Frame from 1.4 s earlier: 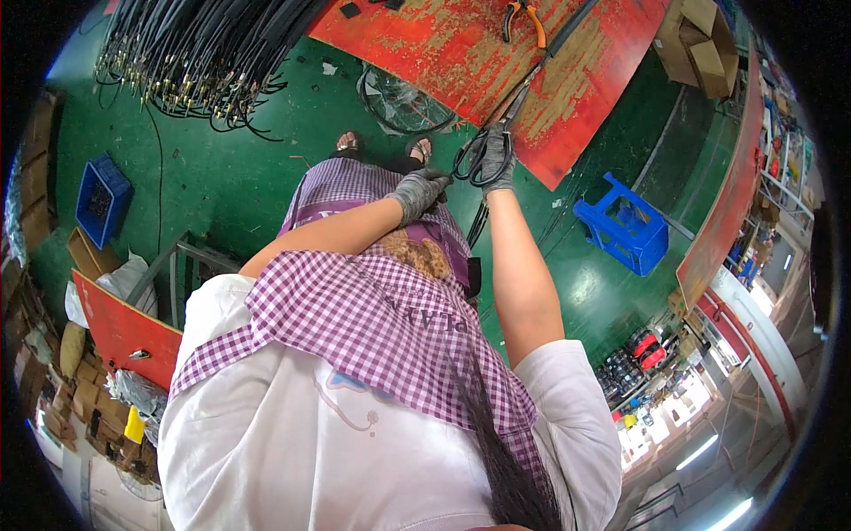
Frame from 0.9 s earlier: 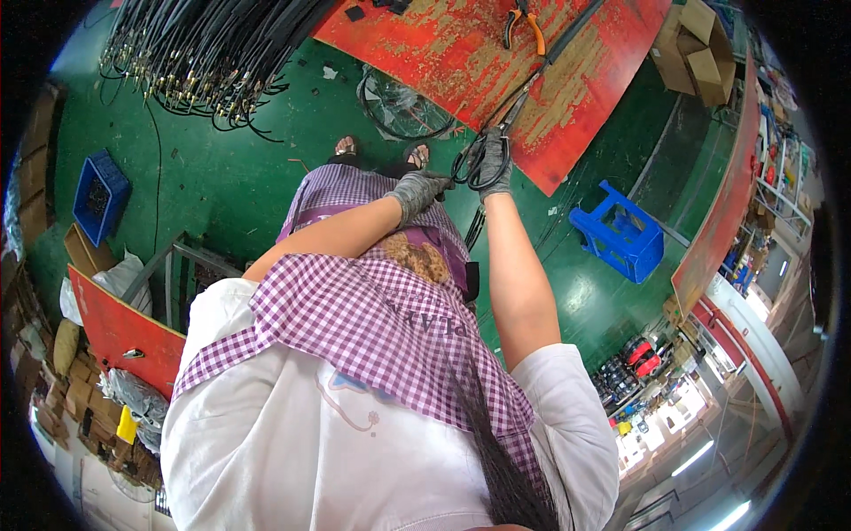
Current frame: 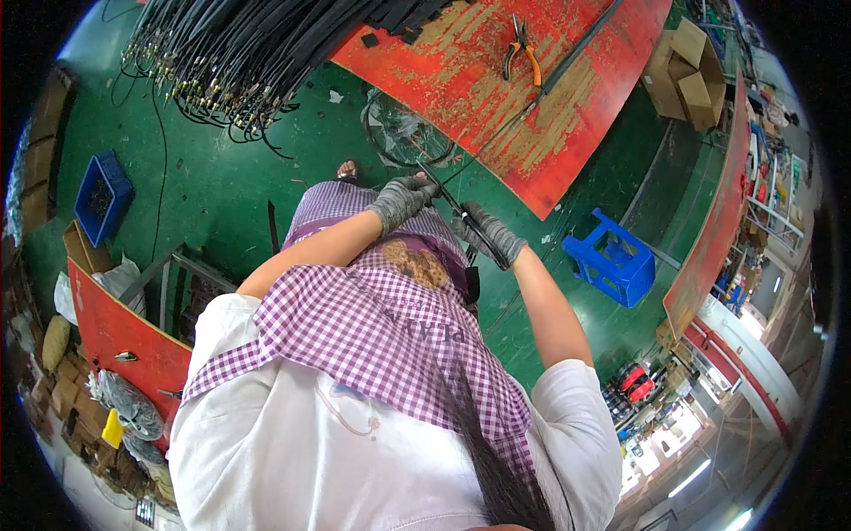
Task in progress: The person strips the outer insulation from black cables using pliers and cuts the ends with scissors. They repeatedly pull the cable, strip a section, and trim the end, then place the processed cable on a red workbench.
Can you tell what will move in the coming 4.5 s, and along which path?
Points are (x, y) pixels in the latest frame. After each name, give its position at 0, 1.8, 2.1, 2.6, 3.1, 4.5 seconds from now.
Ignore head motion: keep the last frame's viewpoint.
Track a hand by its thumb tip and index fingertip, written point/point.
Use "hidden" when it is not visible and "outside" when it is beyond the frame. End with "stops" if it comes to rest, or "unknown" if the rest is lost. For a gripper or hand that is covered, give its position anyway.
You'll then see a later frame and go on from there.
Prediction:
large black scissors: (465, 216) (460, 72) stops
black sleeved cable: (582, 44) (663, 13) hidden hidden outside hidden
thin black cable: (432, 189) hidden (512, 155) hidden hidden (386, 233)
left hand: (438, 187)/(435, 193) (555, 76)/(553, 80) unknown
right hand: (470, 203)/(455, 216) (485, 202)/(476, 202) (505, 169)/(492, 174) (466, 142)/(458, 144) (452, 166)/(458, 156) (417, 246)/(410, 235)

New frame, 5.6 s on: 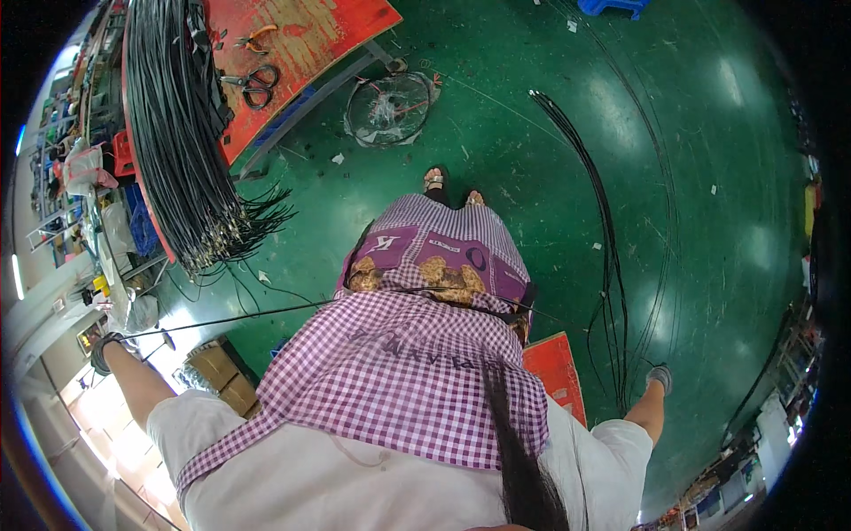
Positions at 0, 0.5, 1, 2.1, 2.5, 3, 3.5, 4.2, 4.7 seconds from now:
thin black cable: (253, 315) (347, 198) outside (566, 41) (531, 75) (458, 138) (504, 101) (506, 57) (495, 47)
bunch of black cables with connectors: (601, 199) (601, 199) (601, 199) (601, 199) (601, 199) (541, 137) (545, 145) (548, 130) (565, 139)
left hand: (91, 330)/(92, 329) (95, 317)/(95, 313) (66, 321)/(67, 310) (497, 85)/(496, 76) (541, 126)/(538, 122) (392, 222)/(390, 225) (535, 110)/(533, 111) (553, 98)/(552, 97) (555, 104)/(556, 105)
right hand: (657, 369)/(658, 370) (589, 157)/(591, 153) unknown

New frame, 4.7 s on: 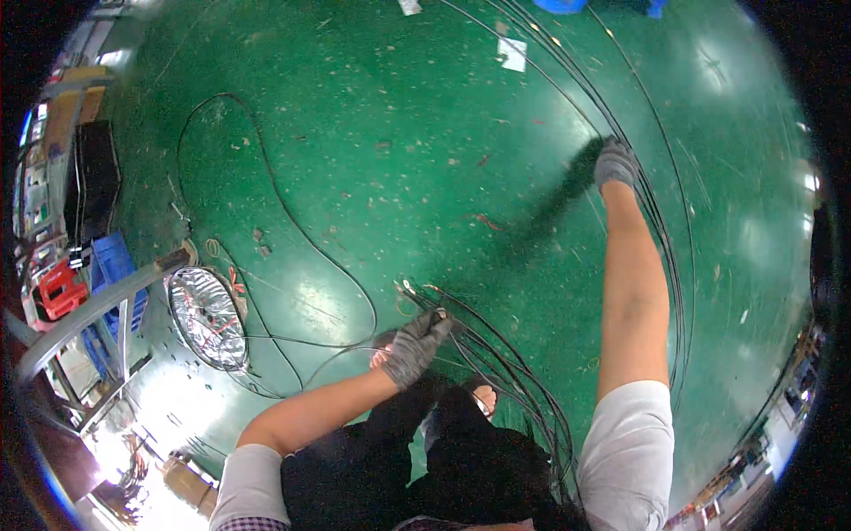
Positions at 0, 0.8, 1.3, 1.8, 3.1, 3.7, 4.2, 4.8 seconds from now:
thin black cable: (293, 219) (70, 304) hidden hidden hidden hidden hidden hidden
bunch of black cables with connectors: (485, 348) (384, 489) hidden hidden hidden hidden hidden hidden
left hand: (445, 327)/(449, 322) (232, 504)/(227, 485) unknown

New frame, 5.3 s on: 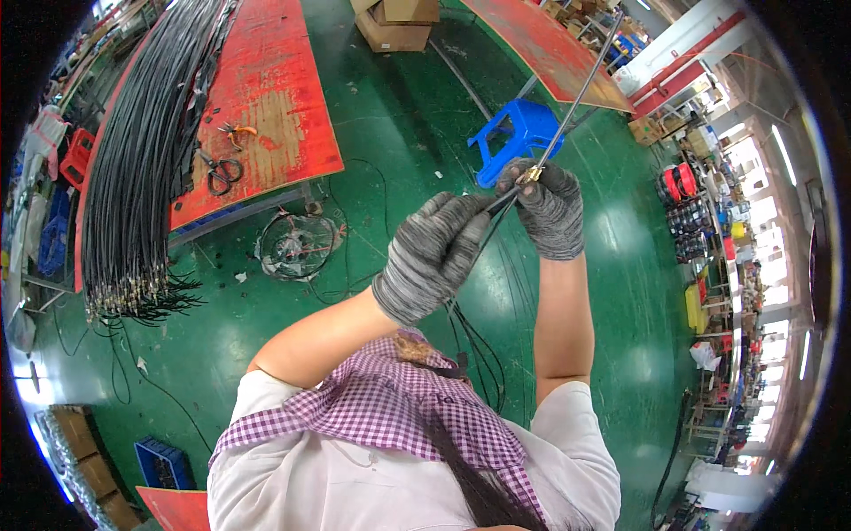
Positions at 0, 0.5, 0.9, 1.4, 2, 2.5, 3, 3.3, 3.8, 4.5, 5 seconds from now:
bunch of black cables with connectors: (495, 215) (509, 211) (525, 226) (544, 249) (539, 255) (483, 215) (317, 208) (288, 214) (257, 220) (225, 191) (211, 172)
cable with metal rod and brass fitting: (535, 173) (542, 184) (562, 191) (572, 222) (565, 230) (499, 182) (315, 154) (279, 171) (239, 190) (214, 164) (217, 160)
left hand: (480, 219)/(488, 202) (499, 219)/(506, 196) (523, 230)/(526, 206) (548, 257)/(552, 232) (540, 258)/(546, 249) (490, 217)/(483, 189) (315, 184)/(323, 168) (282, 196)/(288, 185) (243, 198)/(252, 198) (213, 168)/(218, 172) (212, 164)/(217, 169)
right hand: (523, 191)/(512, 170) (528, 199)/(519, 179) (542, 208)/(536, 189) (556, 250)/(549, 219) (552, 258)/(545, 224) (495, 199)/(486, 170) (307, 167)/(306, 160) (267, 182)/(267, 178) (276, 167)/(281, 161) (230, 151)/(235, 134) (202, 76)/(210, 75)

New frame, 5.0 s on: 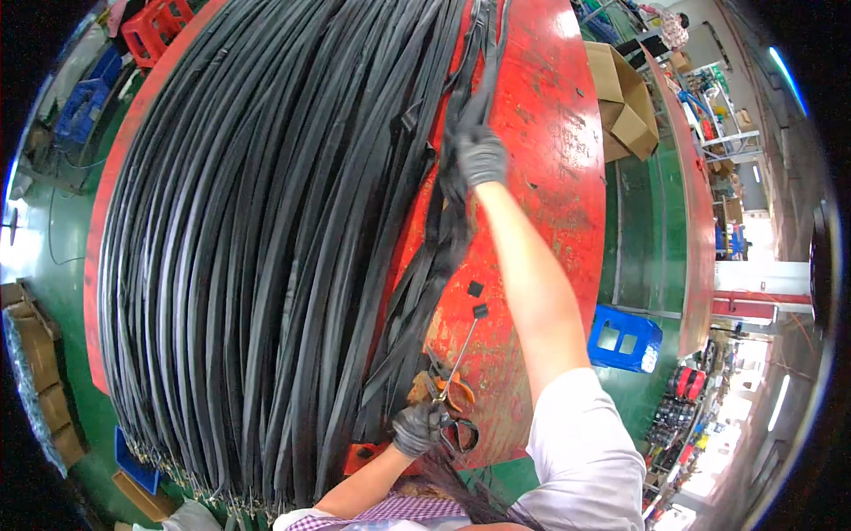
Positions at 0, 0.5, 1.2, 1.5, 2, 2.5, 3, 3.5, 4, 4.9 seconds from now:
bunch of black cables with connectors: (432, 418) (435, 416) (432, 437) (432, 448) (443, 524) (429, 522) (394, 497) (378, 475) (399, 487) (449, 512)
cable with metal rod and brass fitting: (443, 394) (443, 395) (429, 378) (416, 403) (420, 513) (401, 502) (380, 453) (364, 429) (396, 444) (444, 488)
flat black sleeve: (495, 66) (494, 70) (551, 106) (490, 142) (490, 142) (490, 142) (490, 142) (490, 142) (564, 256) (589, 233)
pull wire with green loop: hidden hidden hidden hidden hidden hidden hidden (426, 303) (535, 374) (529, 376)
left hand: (442, 413)/(440, 412) (442, 414)/(442, 414) (433, 397)/(425, 386) (424, 419)/(427, 408) (424, 515)/(429, 511) (407, 507)/(412, 502) (383, 467)/(388, 466) (363, 445)/(367, 440) (399, 459)/(401, 461) (447, 502)/(444, 490)
right hand: (461, 131)/(468, 133) (467, 155)/(472, 163) (525, 267)/(528, 269) (496, 418)/(498, 409) (480, 486)/(484, 478) (459, 456)/(473, 433) (406, 400)/(419, 374) (429, 285)/(445, 284) (535, 366)/(537, 364) (528, 381)/(533, 380)

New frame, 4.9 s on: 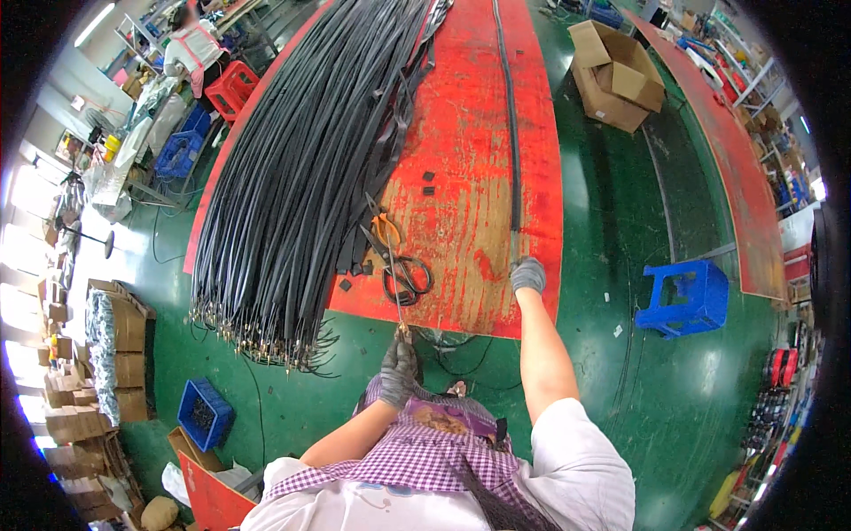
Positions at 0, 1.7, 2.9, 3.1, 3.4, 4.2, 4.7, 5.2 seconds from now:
bunch of black cables with connectors: (410, 365) (452, 348) (394, 338) (411, 322) (436, 303) (471, 353) (473, 377) (465, 404)
cable with metal rod and brass fitting: (402, 324) (475, 280) (415, 319) (428, 304) (463, 294) (497, 343) (489, 363) (483, 369)
flat black sleeve: (512, 119) (491, 186) (471, 189) (460, 195) (481, 194) (481, 194) (481, 194) (493, 173)
pull wire with green loop: (516, 260) (473, 315) (463, 266) (438, 290) (452, 298) (482, 319) (485, 312) (477, 310)
left hand: (404, 344)/(405, 331) (471, 307)/(472, 295) (401, 327)/(397, 340) (420, 312)/(418, 325) (444, 306)/(449, 311) (479, 355)/(484, 351) (453, 380)/(463, 371) (499, 199)/(501, 210)
right hand: (516, 265)/(522, 266) (479, 321)/(484, 312) (454, 269)/(450, 265) (436, 300)/(433, 292) (448, 307)/(451, 297) (487, 357)/(488, 337) (480, 374)/(476, 364) (477, 382)/(465, 388)

